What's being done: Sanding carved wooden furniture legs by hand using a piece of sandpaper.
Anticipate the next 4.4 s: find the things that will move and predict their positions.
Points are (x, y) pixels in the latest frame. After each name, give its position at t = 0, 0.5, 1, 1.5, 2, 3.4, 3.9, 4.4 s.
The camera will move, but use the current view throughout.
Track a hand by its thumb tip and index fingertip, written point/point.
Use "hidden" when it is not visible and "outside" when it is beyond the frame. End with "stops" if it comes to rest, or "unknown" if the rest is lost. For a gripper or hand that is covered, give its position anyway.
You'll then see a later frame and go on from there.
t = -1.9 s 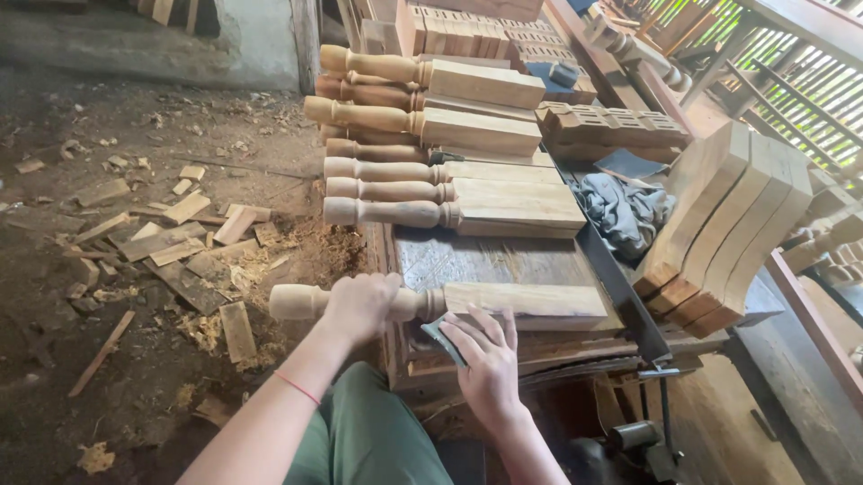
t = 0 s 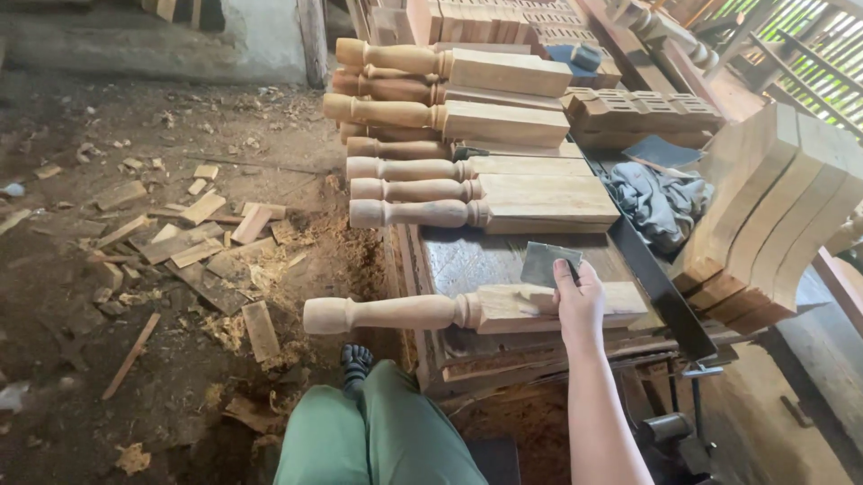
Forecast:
carved wooden furniture leg: (469, 310) (469, 310) (469, 310) (466, 300) (472, 298) (464, 291) (467, 281) (465, 278)
folded gray sandpaper: (550, 264) (538, 270) (521, 289) (394, 360) (450, 312) (445, 274) (456, 262) (445, 258)
right hand: (558, 255)/(553, 276) (543, 261)/(543, 284) (526, 283)/(519, 288) (474, 302)/(460, 302) (490, 274)/(507, 283) (480, 248)/(493, 261) stops

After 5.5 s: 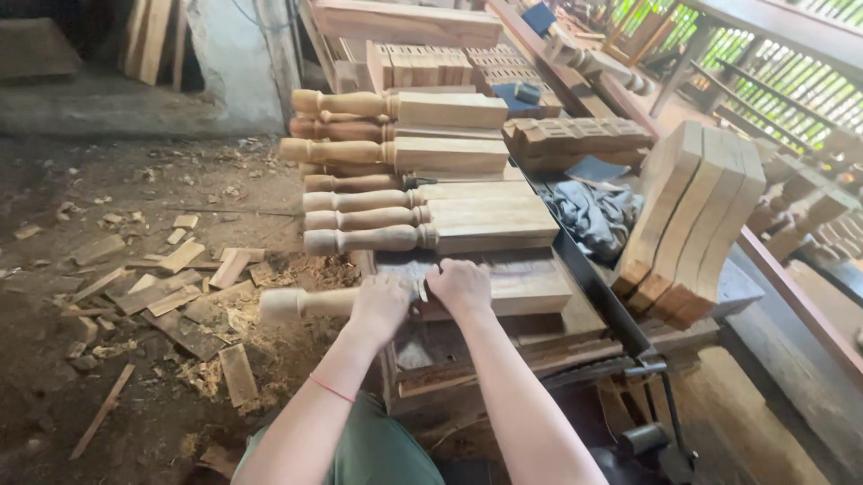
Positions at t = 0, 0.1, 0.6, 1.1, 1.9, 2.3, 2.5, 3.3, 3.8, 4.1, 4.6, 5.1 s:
carved wooden furniture leg: (419, 294) (419, 303) (399, 305) (399, 302) (402, 300) (404, 295) (404, 305) (408, 293) stops
folded gray sandpaper: (405, 288) (407, 293) (386, 294) (388, 288) (396, 287) (386, 299) (393, 290) (371, 297) (374, 296) (392, 275) (386, 278) (380, 287)
left hand: (409, 316)/(402, 285) (408, 326)/(401, 290) (401, 302)/(379, 288) (387, 298)/(387, 300) (397, 293)/(392, 300) (392, 311)/(397, 290) (400, 292)/(389, 301) (404, 311)/(400, 285) (413, 318)/(403, 287) (403, 285)/(397, 273) (404, 292)/(398, 272) (399, 309)/(394, 281)
right hand: (432, 267)/(445, 278) (429, 270)/(443, 282) (421, 264)/(439, 275) (415, 266)/(431, 281) (413, 263)/(426, 277) (420, 263)/(428, 274) (419, 268)/(428, 277) (423, 261)/(428, 272) stops

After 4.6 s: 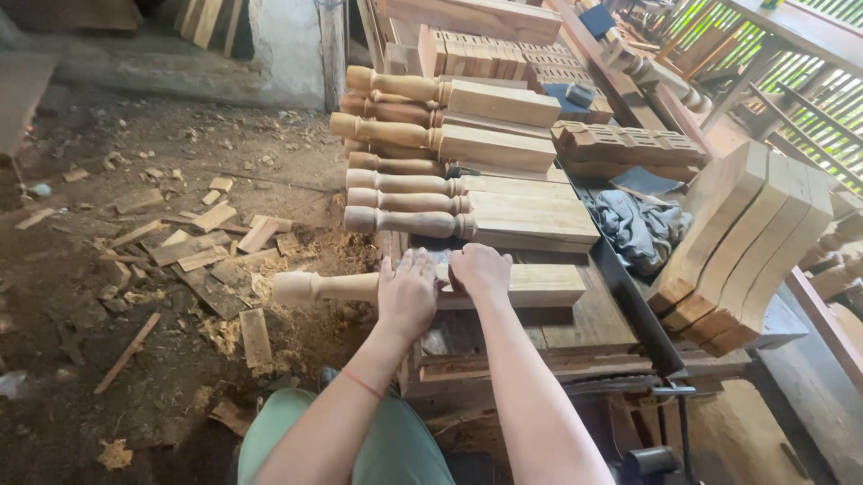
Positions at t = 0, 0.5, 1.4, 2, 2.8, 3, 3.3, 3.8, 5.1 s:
carved wooden furniture leg: (441, 284) (438, 283) (436, 286) (429, 300) (434, 284) stops
folded gray sandpaper: (419, 265) (414, 273) (416, 292) (419, 287) (424, 267) (422, 269) (420, 285) (423, 284) (414, 303)
left hand: (436, 281)/(432, 261) (430, 298)/(429, 269) (425, 317)/(432, 285) (421, 308)/(419, 299) (416, 288)/(432, 270) (416, 284)/(433, 269) (418, 297)/(434, 275) (421, 299)/(434, 279) (417, 338)/(426, 312)
right hand: (461, 252)/(462, 263) (458, 253)/(459, 264) (456, 257)/(456, 266) (442, 263)/(459, 281) (451, 253)/(459, 266) stops

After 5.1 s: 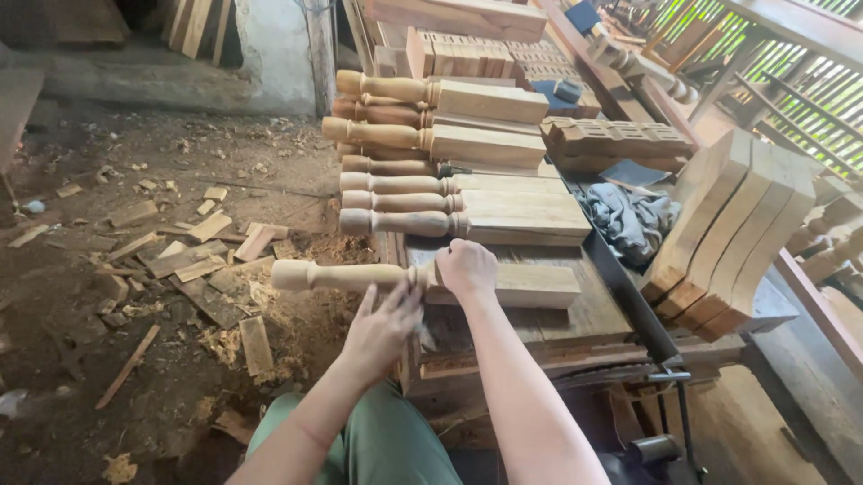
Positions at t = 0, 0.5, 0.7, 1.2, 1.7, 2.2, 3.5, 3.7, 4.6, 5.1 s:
carved wooden furniture leg: (427, 279) (432, 279) (432, 279) (430, 280) (429, 280) (429, 283) (426, 279) (424, 280) (425, 287) (421, 297)
folded gray sandpaper: (409, 302) (414, 289) (407, 276) (406, 264) (402, 256) (404, 258) hidden hidden (386, 276) (391, 284)
left hand: (412, 336)/(421, 310) (412, 303)/(425, 273) (407, 308)/(422, 271) (411, 282)/(425, 263) (406, 269)/(411, 261) (407, 264)/(409, 251) (405, 271)/(403, 264) (407, 263)/(405, 262) (382, 285)/(397, 265) (392, 297)/(399, 276)

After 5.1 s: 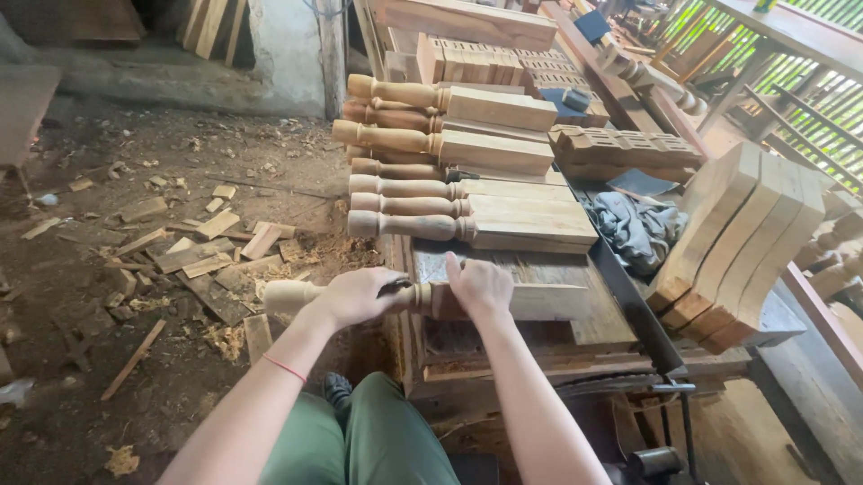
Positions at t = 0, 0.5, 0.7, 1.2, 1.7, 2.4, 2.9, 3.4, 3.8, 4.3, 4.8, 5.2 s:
folded gray sandpaper: (396, 284) (423, 289) (421, 282) (429, 283) (426, 280) (405, 291) (402, 279) (383, 283) (399, 391) (413, 340) (499, 334) (485, 329)
left hand: (397, 298)/(404, 277) (423, 290)/(433, 281) (417, 288)/(424, 280) (423, 286)/(432, 277) (418, 285)/(422, 280) (401, 303)/(411, 283) (416, 298)/(413, 272) (413, 311)/(413, 284) (392, 389)/(393, 390) (398, 337)/(418, 333) (424, 299)/(421, 259) (398, 335)/(392, 309)
right hand: (449, 254)/(465, 277) (453, 253)/(466, 270) (452, 253)/(465, 269) (453, 255)/(466, 270) (451, 253)/(464, 267) (450, 252)/(463, 268) (451, 252)/(462, 269) (451, 252)/(463, 270) (449, 253)/(463, 272) (462, 310)/(458, 297) (497, 333)/(504, 323) (482, 341)/(492, 317)

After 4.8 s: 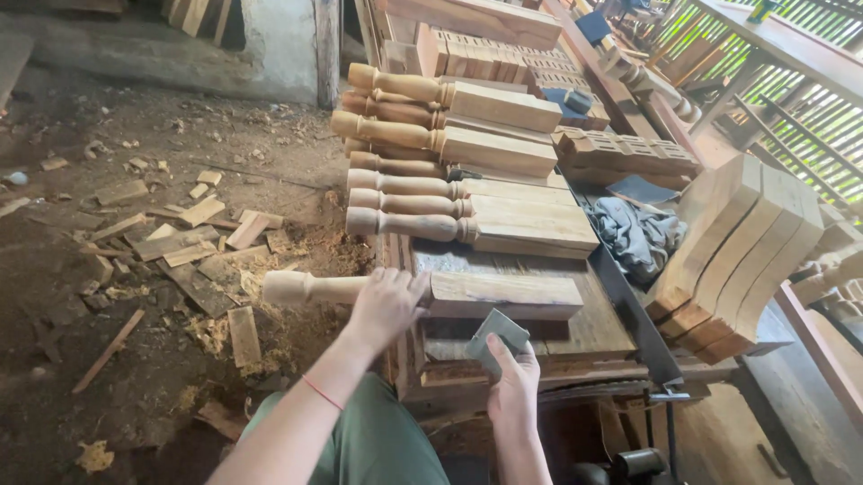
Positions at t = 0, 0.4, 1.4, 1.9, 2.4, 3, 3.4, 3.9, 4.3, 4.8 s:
carved wooden furniture leg: (423, 292) (418, 309) (441, 323) (435, 322) (435, 318) (435, 312) (431, 299) (427, 303) stops
folded gray sandpaper: (498, 341) (484, 336) (443, 318) (432, 313) (432, 313) (452, 346) (435, 276) (416, 277) (425, 287) (431, 329)
left hand: (421, 303)/(420, 261) (394, 340)/(389, 313) (415, 339)/(407, 326) (417, 331)/(407, 328) (415, 336)/(409, 323) (411, 346)/(410, 343) (409, 325)/(403, 308) (410, 325)/(405, 314) (408, 336)/(403, 320) (412, 333)/(404, 322)
right hand: (496, 341)/(502, 330) (480, 348)/(491, 323) (444, 324)/(440, 300) (443, 323)/(434, 298) (447, 324)/(437, 298) (446, 353)/(452, 324) (435, 281)/(435, 265) (433, 285)/(426, 276) (436, 300)/(427, 279) (449, 338)/(430, 306)

